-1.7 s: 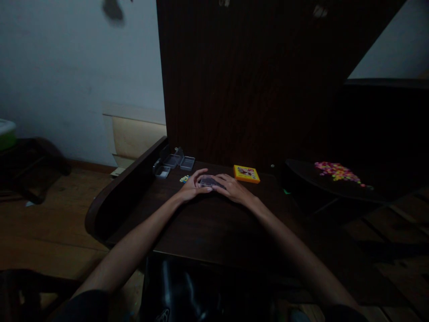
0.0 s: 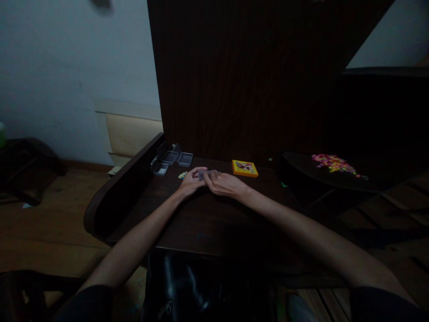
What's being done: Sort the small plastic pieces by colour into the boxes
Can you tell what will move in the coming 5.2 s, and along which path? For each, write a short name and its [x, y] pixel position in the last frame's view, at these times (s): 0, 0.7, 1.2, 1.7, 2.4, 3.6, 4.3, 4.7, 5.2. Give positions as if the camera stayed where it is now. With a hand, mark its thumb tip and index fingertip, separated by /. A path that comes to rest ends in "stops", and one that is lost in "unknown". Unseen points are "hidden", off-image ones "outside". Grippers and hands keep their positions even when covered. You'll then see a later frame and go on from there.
clear plastic hinged box: [206, 175] [206, 176] [207, 177] [213, 174] [207, 173] [204, 164] [198, 165] stops
bunch of brown plastic pieces: hidden hidden hidden [211, 179] [204, 179] [199, 167] [194, 168] [191, 173] [190, 175]
left hand: [210, 183]/[207, 170] [210, 182]/[208, 172] [212, 187]/[210, 169] [208, 183]/[207, 163] [193, 180]/[202, 161] [196, 182]/[191, 167] [196, 181]/[189, 165] stops
right hand: [211, 180]/[207, 175] [208, 182]/[197, 178] [212, 176]/[200, 167] [219, 158]/[215, 168] [208, 172]/[204, 175] [203, 162]/[205, 167] [196, 165]/[199, 169] [194, 167]/[196, 170] [194, 168]/[196, 170]

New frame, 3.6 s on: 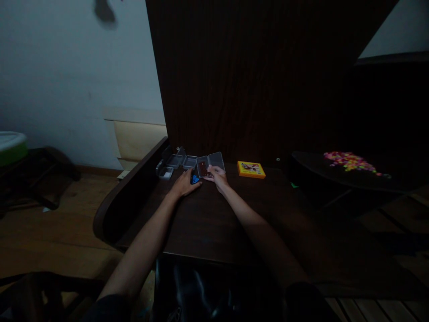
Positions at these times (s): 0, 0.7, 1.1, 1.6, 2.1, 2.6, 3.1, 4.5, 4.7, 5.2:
clear plastic hinged box: [209, 166] [203, 167] [201, 168] [200, 169] [201, 169] [201, 169] [203, 168] [207, 169] stops
bunch of brown plastic pieces: [204, 170] [198, 171] [195, 176] [195, 178] hidden hidden hidden hidden hidden hidden
right hand: [207, 165]/[209, 170] [201, 168]/[203, 172] [199, 169]/[201, 172] [198, 171]/[201, 173] [197, 172]/[200, 173] [198, 172]/[200, 172] [199, 171]/[201, 172] [202, 170]/[207, 169] stops

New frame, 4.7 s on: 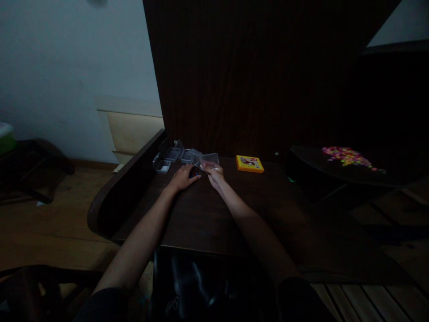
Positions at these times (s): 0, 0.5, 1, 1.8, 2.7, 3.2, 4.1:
clear plastic hinged box: [206, 163] [203, 165] [216, 156] [210, 161] [203, 163] [202, 161] [202, 156]
right hand: [200, 165]/[204, 164] [200, 167]/[204, 165] [214, 158]/[215, 158] [213, 162]/[213, 159] [205, 160]/[205, 156] [205, 173]/[206, 160] [205, 166]/[205, 156]

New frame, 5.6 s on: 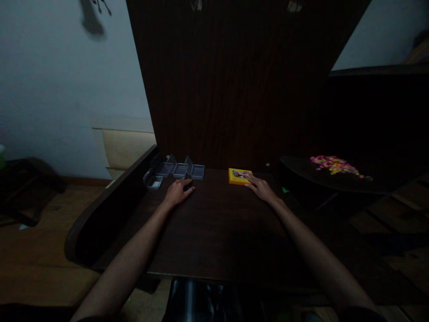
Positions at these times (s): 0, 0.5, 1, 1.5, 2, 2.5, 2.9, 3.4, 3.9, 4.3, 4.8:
yellow hinged box: [241, 176] [236, 188] [237, 195] [237, 195] [235, 194] [234, 193] [225, 184] [215, 176] [204, 172] [201, 171] [194, 167]
bunch of green plastic pieces: hidden hidden [236, 198] [233, 204] [228, 201] [224, 200] [212, 187] [204, 177] [191, 184] [190, 182] [186, 181]
left hand: [193, 188]/[193, 181] [192, 188]/[192, 180] [207, 196]/[210, 187] [217, 207]/[222, 207] [200, 204]/[212, 204] [199, 196]/[209, 197] [185, 184]/[193, 176] [189, 195]/[184, 176] [191, 191]/[186, 173] stops
right hand: [246, 185]/[243, 177] [244, 198]/[241, 188] [246, 191]/[244, 183] [254, 181]/[253, 186] [251, 186]/[249, 186] [238, 194]/[233, 193] [226, 187]/[225, 182] [214, 179]/[218, 174] [201, 178]/[205, 173] [198, 179]/[203, 171] [191, 176]/[193, 172]

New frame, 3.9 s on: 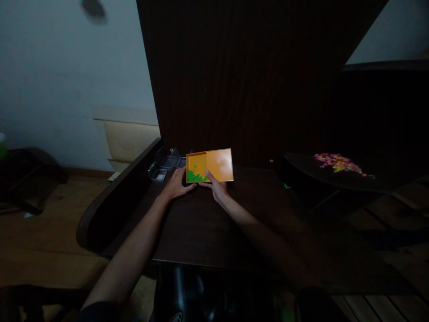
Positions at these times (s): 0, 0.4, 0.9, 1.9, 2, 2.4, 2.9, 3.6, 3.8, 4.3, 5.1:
yellow hinged box: [209, 166] [206, 165] [200, 161] [196, 167] [196, 168] [195, 169] [194, 173] [199, 170] [194, 177] [212, 160] [234, 174]
left hand: [195, 185]/[190, 166] [196, 183]/[189, 165] [197, 185]/[189, 166] [194, 182]/[187, 170] [193, 182]/[187, 170] [193, 181]/[187, 171] [193, 181]/[187, 170] [194, 181]/[190, 170] [193, 181]/[192, 172] [196, 184]/[191, 171] [198, 187]/[199, 178]
right hand: [206, 172]/[209, 168] [202, 172]/[207, 166] [195, 170]/[197, 166] [193, 174]/[194, 174] [192, 175]/[194, 175] [191, 176]/[194, 181] [191, 178]/[191, 182] [197, 176]/[195, 178] [195, 183]/[191, 179] [209, 168]/[211, 165] [237, 175]/[238, 174]

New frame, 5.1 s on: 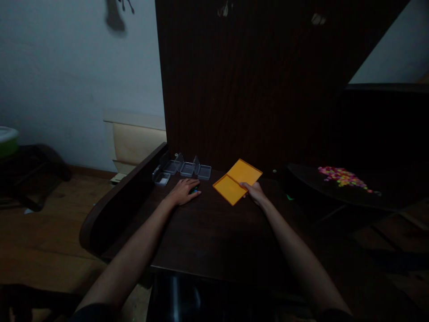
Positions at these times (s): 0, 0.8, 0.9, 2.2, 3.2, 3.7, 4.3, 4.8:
yellow hinged box: [237, 182] [232, 175] [232, 175] [229, 172] stops
left hand: [201, 193]/[202, 184] [199, 191]/[199, 187] [199, 191]/[200, 186] [200, 194]/[198, 186] [200, 193]/[200, 185] [192, 177]/[196, 180] [201, 186]/[205, 184] [220, 217]/[225, 203]
right hand: [240, 183]/[241, 182] [234, 177]/[236, 176] [234, 176]/[235, 175] [233, 171]/[239, 173] [243, 182]/[243, 185] [251, 196]/[249, 203] [247, 201]/[245, 208] [235, 220]/[229, 207]

